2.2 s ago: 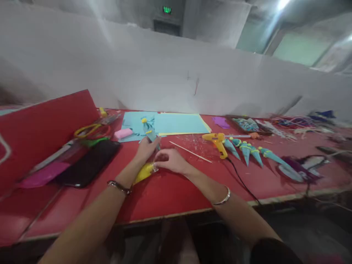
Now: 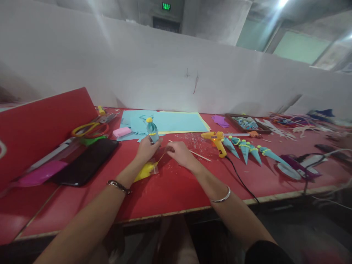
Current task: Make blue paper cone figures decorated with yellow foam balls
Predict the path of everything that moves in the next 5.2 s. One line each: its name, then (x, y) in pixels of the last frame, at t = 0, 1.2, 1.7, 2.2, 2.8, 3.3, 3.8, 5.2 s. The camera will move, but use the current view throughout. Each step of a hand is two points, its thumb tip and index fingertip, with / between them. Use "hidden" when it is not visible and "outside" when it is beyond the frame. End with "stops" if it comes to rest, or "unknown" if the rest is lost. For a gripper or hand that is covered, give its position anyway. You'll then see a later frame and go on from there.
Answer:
blue paper cone figure with yellow trim: (153, 132) (153, 132) (153, 132) (153, 132) (153, 131) (153, 132) (153, 132) (160, 134)
left hand: (162, 139)/(159, 141) (162, 139)/(159, 141) (162, 139)/(160, 140) (162, 139)/(160, 141) (163, 138)/(160, 141) (162, 138)/(160, 140) (162, 138)/(159, 141) (171, 144)/(167, 148)
right hand: (169, 152)/(164, 153) (163, 156)/(158, 155) (166, 158)/(160, 158) (162, 157)/(158, 159) (161, 158)/(160, 159) (158, 159)/(156, 160) (162, 158)/(156, 159) (171, 136)/(169, 134)

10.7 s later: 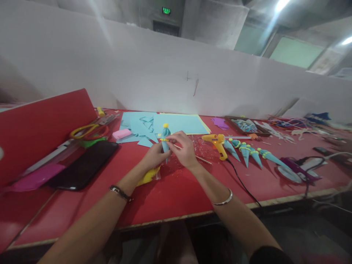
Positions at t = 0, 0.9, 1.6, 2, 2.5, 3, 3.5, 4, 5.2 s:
blue paper cone figure with yellow trim: (165, 139) (165, 139) (165, 139) (166, 140) (167, 139) (163, 136) (158, 134) (161, 136) (163, 136)
left hand: (171, 151)/(170, 154) (171, 151)/(170, 152) (171, 151)/(169, 153) (172, 151)/(167, 154) (173, 151)/(168, 154) (170, 147)/(165, 151) (163, 144)/(159, 147) stops
right hand: (168, 142)/(165, 140) (169, 142)/(166, 141) (170, 142)/(168, 143) (168, 142)/(168, 143) (169, 141)/(174, 136) (176, 135)/(177, 138) (161, 173)/(163, 172) (159, 173)/(160, 169) (158, 169)/(159, 169)

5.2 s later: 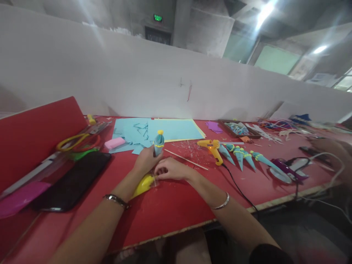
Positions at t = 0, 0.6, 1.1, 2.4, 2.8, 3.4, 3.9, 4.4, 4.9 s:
left hand: (162, 152)/(158, 155) (163, 153)/(159, 155) (162, 152)/(158, 154) (165, 151)/(163, 155) (168, 155)/(166, 156) (172, 159)/(168, 156) (172, 159)/(168, 161) (171, 162)/(168, 161) (169, 162)/(165, 162)
right hand: (155, 180)/(156, 180) (158, 167)/(163, 173) (158, 172)/(157, 175) (165, 150)/(167, 156) (171, 144)/(167, 143) (168, 147)/(165, 145) (166, 149)/(163, 147) stops

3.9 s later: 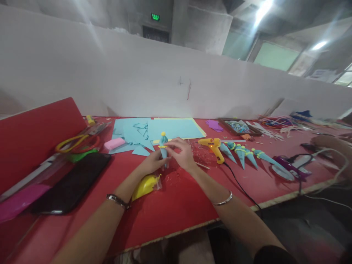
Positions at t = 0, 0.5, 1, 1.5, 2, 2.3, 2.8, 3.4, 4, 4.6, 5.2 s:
blue paper cone figure with yellow trim: (163, 147) (164, 147) (163, 148) (150, 138) (153, 139) stops
small yellow foam ball: hidden hidden hidden hidden hidden hidden hidden hidden (160, 166) (162, 163) (163, 157)
left hand: (172, 159)/(168, 160) (171, 161)/(168, 161) (170, 162)/(166, 161) (158, 148)/(155, 149) (156, 148)/(153, 147) (156, 149)/(152, 147) (156, 151)/(152, 148) (156, 151)/(153, 149) stops
right hand: (166, 148)/(163, 146) (167, 147)/(166, 146) (166, 148)/(165, 147) (167, 160)/(166, 162) (157, 182)/(154, 180) (156, 180)/(153, 181) (159, 170)/(160, 172) (161, 178)/(158, 176) (160, 164)/(156, 164) (162, 166)/(156, 163) (163, 159)/(158, 155)

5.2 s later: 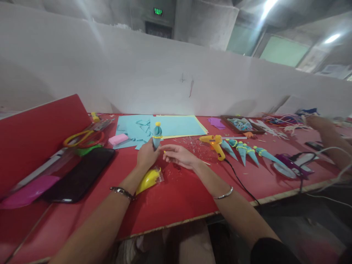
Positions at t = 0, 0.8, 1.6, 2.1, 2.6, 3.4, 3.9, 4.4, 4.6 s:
blue paper cone figure with yellow trim: (157, 136) (158, 137) (159, 137) (152, 136) (160, 139) (160, 140) (166, 144) stops
small yellow foam ball: (165, 153) hidden hidden hidden hidden (173, 140) (171, 141) hidden hidden
left hand: (159, 146)/(157, 145) (162, 146)/(160, 146) (163, 146)/(160, 148) (165, 144)/(164, 146) (172, 150)/(167, 146) (172, 148)/(172, 151) (176, 155)/(177, 156) (176, 156)/(173, 162) (176, 156)/(174, 161)
right hand: (164, 154)/(160, 150) (166, 152)/(164, 151) (169, 154)/(167, 152) (173, 142)/(172, 143) (179, 138)/(176, 136) (173, 140)/(171, 138) (173, 142)/(168, 140) (169, 145)/(166, 144) (169, 145)/(165, 143)

